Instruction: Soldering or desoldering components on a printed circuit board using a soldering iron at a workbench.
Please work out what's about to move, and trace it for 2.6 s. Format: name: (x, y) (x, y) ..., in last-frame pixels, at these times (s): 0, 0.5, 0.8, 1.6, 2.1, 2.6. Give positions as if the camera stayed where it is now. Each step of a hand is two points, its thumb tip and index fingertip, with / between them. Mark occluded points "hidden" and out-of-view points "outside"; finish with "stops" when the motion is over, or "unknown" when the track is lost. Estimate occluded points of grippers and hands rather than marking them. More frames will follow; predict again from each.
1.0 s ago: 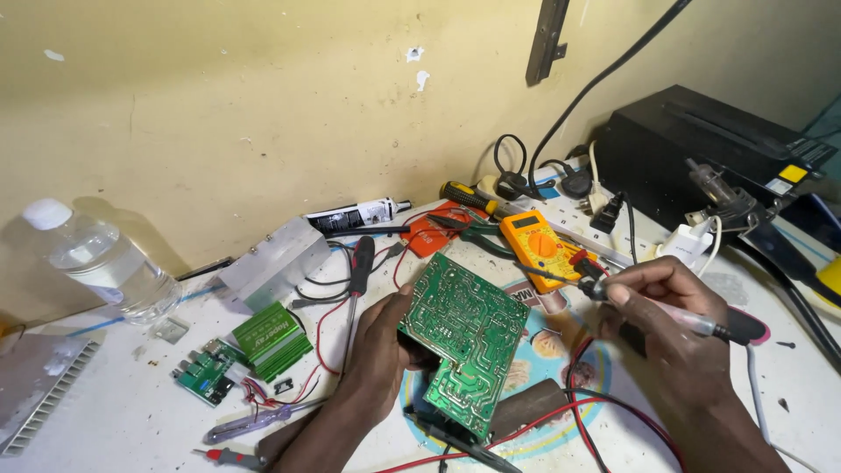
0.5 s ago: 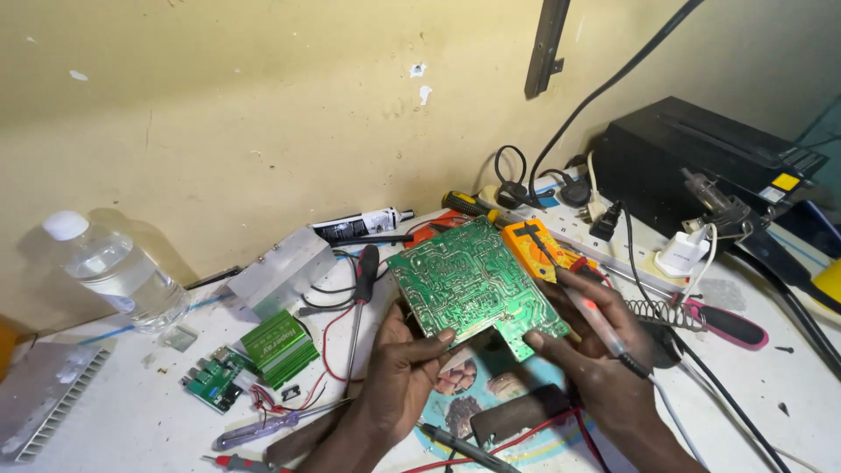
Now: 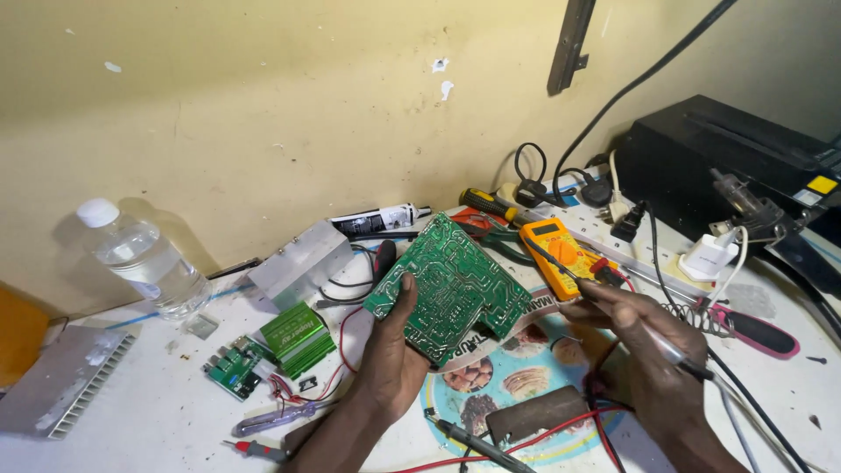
soldering iron with clear handle: (636, 328) (557, 357) (554, 353) (552, 357) (544, 367) (539, 367)
right hand: (613, 315)/(591, 285) (540, 360)/(542, 334) (534, 353)/(538, 332) (534, 359)/(537, 337) (525, 367)/(525, 346) (520, 368)/(523, 349)

